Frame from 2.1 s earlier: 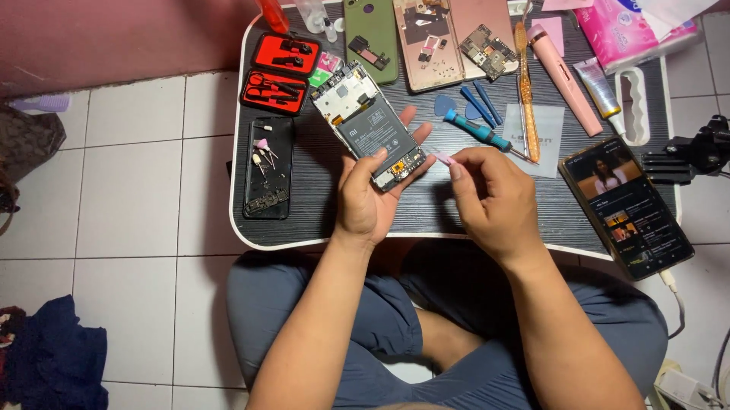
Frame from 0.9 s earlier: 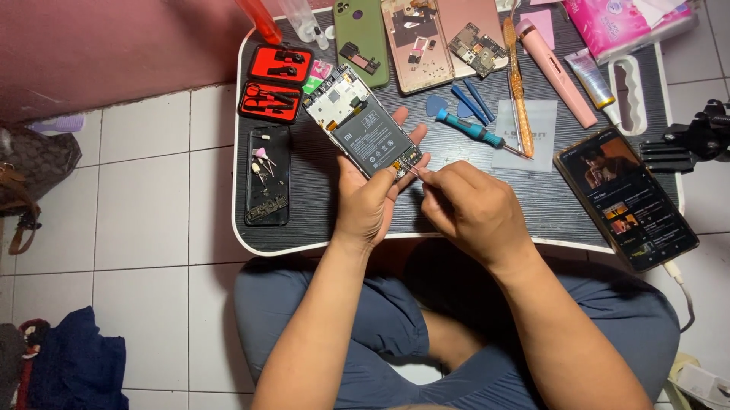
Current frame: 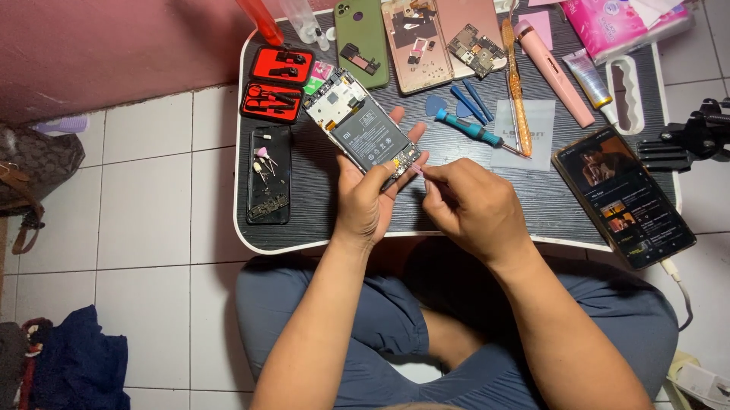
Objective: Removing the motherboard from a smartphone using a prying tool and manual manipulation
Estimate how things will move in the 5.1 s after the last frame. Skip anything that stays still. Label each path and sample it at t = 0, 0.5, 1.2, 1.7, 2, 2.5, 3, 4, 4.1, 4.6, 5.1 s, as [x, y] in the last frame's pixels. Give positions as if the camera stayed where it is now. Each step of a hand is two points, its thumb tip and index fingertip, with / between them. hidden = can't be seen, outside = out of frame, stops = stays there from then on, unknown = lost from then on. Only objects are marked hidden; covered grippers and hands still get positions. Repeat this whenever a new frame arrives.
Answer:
pink tweezers: [423, 173] [427, 176] [419, 169] [416, 170] [418, 170] [419, 170] [418, 173] [417, 173] [418, 173] [425, 173] [454, 167]
right hand: [425, 182]/[425, 177] [423, 186]/[424, 175] [425, 180]/[425, 184] [423, 179]/[428, 187] [424, 180]/[428, 185] [426, 178]/[429, 189] [427, 179]/[430, 189] [426, 179]/[429, 188] [425, 178]/[428, 188] [430, 179]/[433, 181] [444, 166]/[450, 159]

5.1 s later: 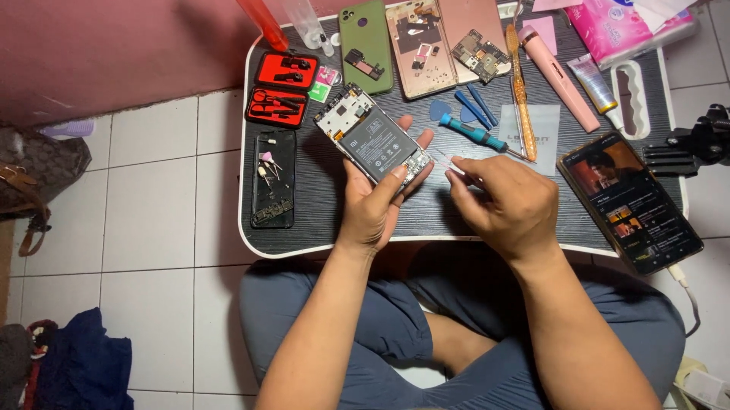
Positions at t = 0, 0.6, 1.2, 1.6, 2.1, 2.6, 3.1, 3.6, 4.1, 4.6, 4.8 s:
opened smartphone with exposed battery: [372, 139] [357, 141] [362, 139] [374, 136] [368, 138] [371, 139] [371, 138] [367, 137] [376, 139] stops
pink tweezers: [459, 172] [462, 176] [462, 196] stops
blue plastic pry tool: [473, 110] [473, 110] [454, 92] [466, 144] [445, 163] [439, 171] [443, 172] [441, 176] [444, 167] [453, 167] [452, 171]
left hand: [407, 173]/[366, 120] [396, 162]/[351, 123] [408, 175]/[363, 125] [424, 186]/[382, 126] [420, 179]/[377, 131] [424, 182]/[380, 135] [424, 185]/[380, 138] [420, 183]/[377, 138] [434, 186]/[397, 139] [435, 188]/[398, 140] [429, 185]/[394, 141]
right hand: [448, 170]/[454, 164] [458, 177]/[462, 170] [471, 103]/[477, 100] [463, 150]/[469, 133] [442, 166]/[463, 157] [433, 170]/[445, 165] [436, 171]/[447, 169] [430, 174]/[447, 177] [438, 170]/[445, 162] [446, 169]/[448, 163] [439, 174]/[444, 171]

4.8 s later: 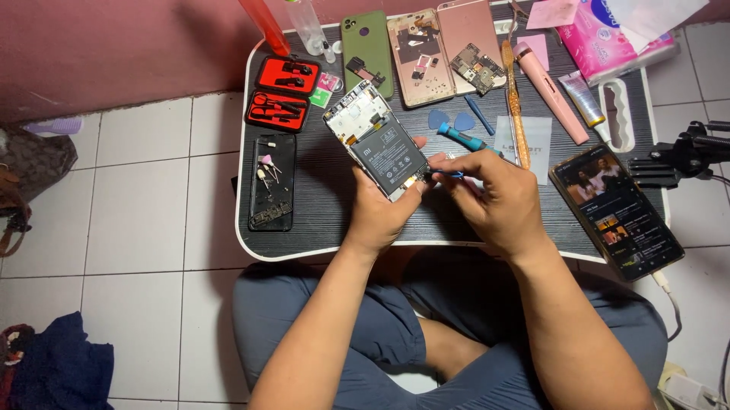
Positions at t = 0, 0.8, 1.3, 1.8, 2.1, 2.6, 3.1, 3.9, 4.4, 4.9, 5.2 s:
opened smartphone with exposed battery: [378, 141] [381, 144] [373, 141] [367, 141] [375, 142] [371, 141] [367, 140] [373, 142] [384, 204] [405, 197] [406, 203]
blue plastic pry tool: [452, 173] [440, 156] [448, 172] [445, 179] [434, 149] [447, 170] [444, 181] [456, 173] [452, 145] [459, 148] [440, 154]
small phone circuit board: [420, 175] [421, 175] [417, 175] [413, 172] [418, 175] [414, 174] [412, 173] [431, 149] [402, 149] [402, 148] [400, 154]
left hand: [427, 188]/[395, 144] [426, 189]/[394, 146] [423, 187]/[383, 145] [417, 184]/[377, 142] [422, 185]/[385, 142] [421, 186]/[385, 145] [417, 184]/[380, 143] [378, 168]/[382, 148] [330, 135]/[391, 142] [382, 145]/[412, 140] [383, 151]/[410, 147]
right hand: [438, 177]/[443, 173] [440, 164]/[433, 149] [435, 171]/[438, 169] [431, 181]/[438, 181] [437, 163]/[435, 146] [433, 171]/[437, 167] [430, 180]/[438, 184] [427, 170]/[432, 157] [425, 157]/[420, 140] [439, 148]/[443, 120] [430, 156]/[430, 150]

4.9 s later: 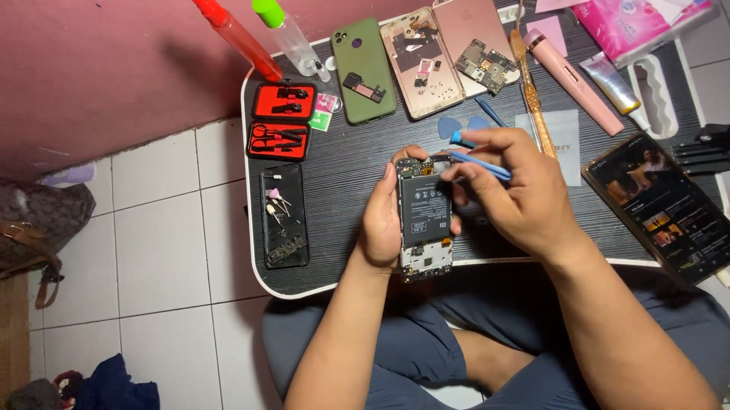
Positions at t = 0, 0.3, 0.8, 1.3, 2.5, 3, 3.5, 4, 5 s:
blue plastic pry tool: [479, 165] [459, 173] [443, 178] [460, 189] [464, 148] [473, 149] hidden hidden [549, 139]
small phone circuit board: [414, 167] [413, 174] [415, 174] [421, 175] [448, 179] [442, 174] [425, 176] [428, 177] [432, 175]
left hand: [392, 167]/[424, 157] [395, 174]/[423, 165] [398, 173]/[426, 168] [407, 173]/[431, 169] [428, 164]/[458, 156] [424, 164]/[455, 163] [412, 167]/[440, 170] [408, 167]/[439, 167] [406, 164]/[437, 138]
right hand: [456, 168]/[457, 136] [447, 176]/[446, 170] [441, 176]/[444, 174] [438, 192]/[443, 190] [457, 151]/[441, 110] [461, 152]/[446, 123] [437, 198]/[434, 173] [441, 195]/[438, 197] [462, 179]/[454, 170]

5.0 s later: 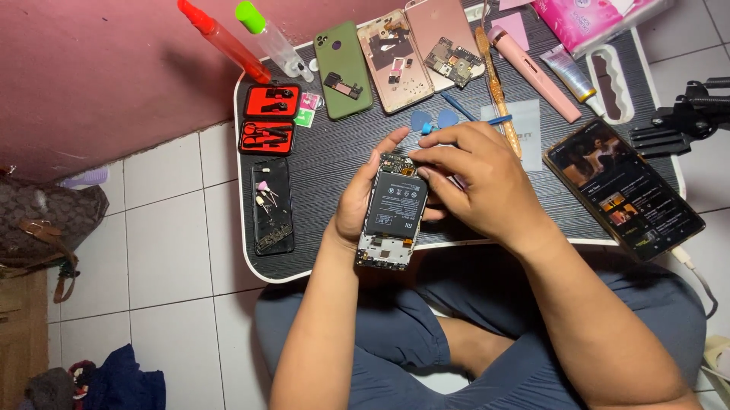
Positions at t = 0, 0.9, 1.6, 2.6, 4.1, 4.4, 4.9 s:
opened smartphone with exposed battery: [392, 213] [394, 212] [362, 199] [386, 221] [369, 202] [372, 199] [372, 181]
small phone circuit board: [398, 164] [411, 153] [436, 148] [438, 144] [426, 166] [410, 181] hidden
left hand: [375, 155]/[405, 130] [378, 155]/[409, 129] [310, 155]/[353, 134] [362, 177]/[422, 149] [310, 154]/[371, 130] [319, 152]/[372, 123] [305, 168]/[342, 129]
right hand: [422, 166]/[413, 158] [437, 158]/[431, 156] [455, 154]/[455, 156] [443, 147]/[447, 131] [425, 172]/[422, 158] [421, 164]/[419, 157] [387, 238]/[400, 160]

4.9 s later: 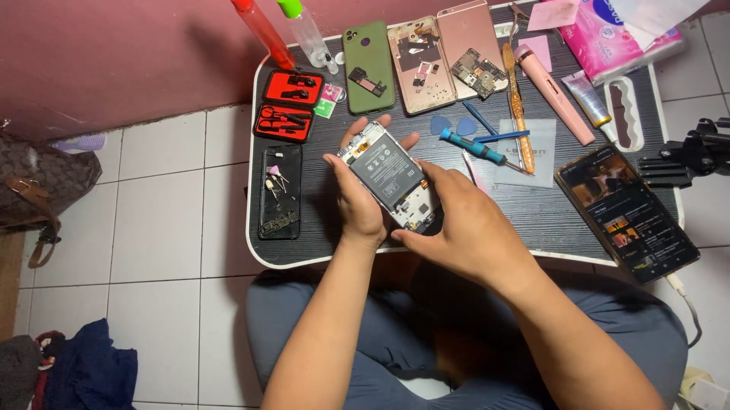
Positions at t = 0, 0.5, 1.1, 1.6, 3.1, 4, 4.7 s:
opened smartphone with exposed battery: [390, 178] [412, 153] [420, 153] [420, 152] [413, 156] [414, 162] [389, 191]
left hand: [325, 156]/[366, 123] [343, 155]/[377, 129] [366, 159]/[377, 148] [399, 157]/[392, 140] [380, 153]/[384, 134] [333, 160]/[365, 129] [380, 214]/[349, 192]
right hand: [400, 235]/[421, 160] [445, 195]/[458, 121] [464, 184]/[474, 102] [457, 186]/[462, 110] [448, 187]/[453, 118] [434, 207]/[526, 103] [433, 206]/[462, 154]

